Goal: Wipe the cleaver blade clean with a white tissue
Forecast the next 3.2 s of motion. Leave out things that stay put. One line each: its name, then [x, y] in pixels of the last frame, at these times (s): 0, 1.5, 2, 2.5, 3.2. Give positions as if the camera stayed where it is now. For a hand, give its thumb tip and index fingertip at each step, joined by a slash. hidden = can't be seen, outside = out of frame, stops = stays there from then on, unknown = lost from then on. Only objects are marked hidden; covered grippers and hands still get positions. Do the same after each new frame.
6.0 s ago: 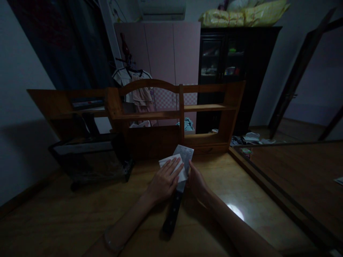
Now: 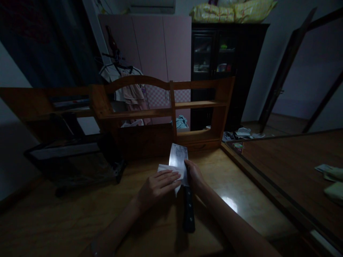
white tissue: [171, 177] [161, 174] hidden hidden [170, 172]
left hand: [172, 188]/[184, 184] [159, 163]/[167, 165] unknown

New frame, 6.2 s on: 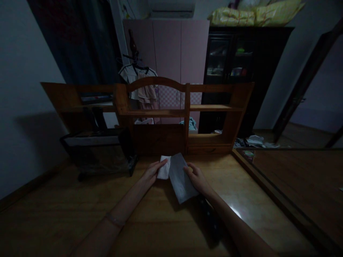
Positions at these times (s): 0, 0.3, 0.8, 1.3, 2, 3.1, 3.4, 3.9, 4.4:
white tissue: [164, 168] [166, 166] [168, 163] [173, 164] [170, 164] [162, 157] [159, 155] [177, 164] [177, 161]

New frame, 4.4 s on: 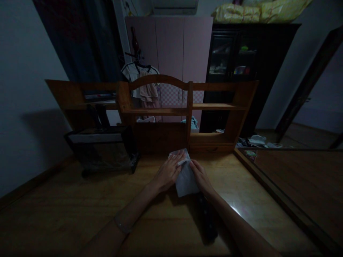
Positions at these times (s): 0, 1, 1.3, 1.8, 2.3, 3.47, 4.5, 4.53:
steel cleaver with black handle: [189, 186] [194, 177] [194, 177] [193, 177] [194, 178] [192, 179] [189, 185] [190, 185]
white tissue: [180, 159] [165, 165] [169, 161] [166, 163] [166, 163] [160, 150] [187, 168] [187, 168]
left hand: [182, 166]/[186, 156] [167, 156]/[169, 156] [174, 160]/[173, 155] [171, 157]/[173, 155] [169, 158]/[173, 153] [163, 148]/[161, 150] [186, 179]/[196, 170] [186, 180]/[196, 171]
right hand: [191, 162]/[186, 161] [198, 159]/[195, 160] [198, 159]/[195, 161] [197, 159]/[194, 160] [197, 160]/[195, 160] [196, 161]/[193, 163] [198, 159]/[186, 162] [199, 158]/[187, 162]

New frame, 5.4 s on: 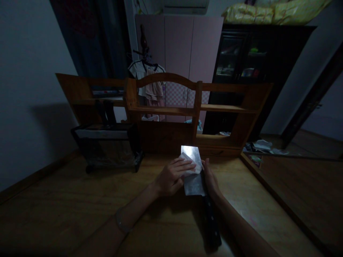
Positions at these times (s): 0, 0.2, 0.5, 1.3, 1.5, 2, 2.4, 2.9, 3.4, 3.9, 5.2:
steel cleaver with black handle: [196, 186] [198, 186] [197, 188] [199, 184] [199, 184] [202, 184] stops
white tissue: [190, 165] [183, 159] [186, 160] [184, 164] [189, 167] [194, 175] [192, 178] [200, 181] [186, 166] [196, 177] [195, 179]
left hand: [186, 178]/[198, 171] [179, 168]/[191, 162] [184, 171]/[195, 164] [183, 177]/[194, 168] [183, 176]/[195, 170] [189, 188]/[202, 182] [187, 198]/[201, 184] [195, 199]/[210, 185] [188, 183]/[198, 168] [192, 196]/[206, 180] [190, 198]/[204, 188]

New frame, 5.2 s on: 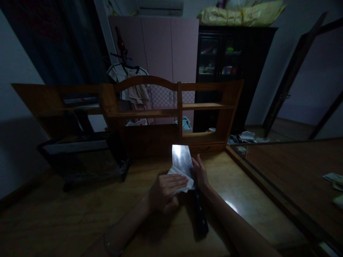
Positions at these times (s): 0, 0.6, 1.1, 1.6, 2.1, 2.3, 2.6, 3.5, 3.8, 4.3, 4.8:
white tissue: [182, 179] [182, 179] [186, 184] [175, 177] [187, 182] [186, 182] [179, 179] [184, 180] [173, 167] [188, 183] [187, 183]
left hand: [177, 199]/[190, 187] [177, 199]/[191, 186] [179, 203]/[195, 190] [172, 198]/[184, 182] [180, 202]/[197, 185] [179, 203]/[196, 187] [174, 200]/[188, 184] [180, 198]/[194, 181] [176, 182]/[186, 166] [182, 201]/[198, 185] [183, 197]/[199, 190]

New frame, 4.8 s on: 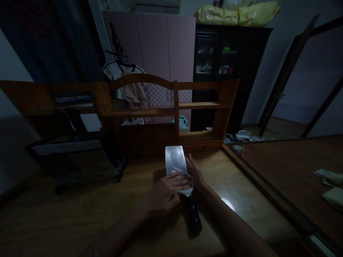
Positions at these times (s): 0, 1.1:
white tissue: [183, 182] [176, 180]
left hand: [179, 196]/[195, 188] [168, 194]/[186, 184]

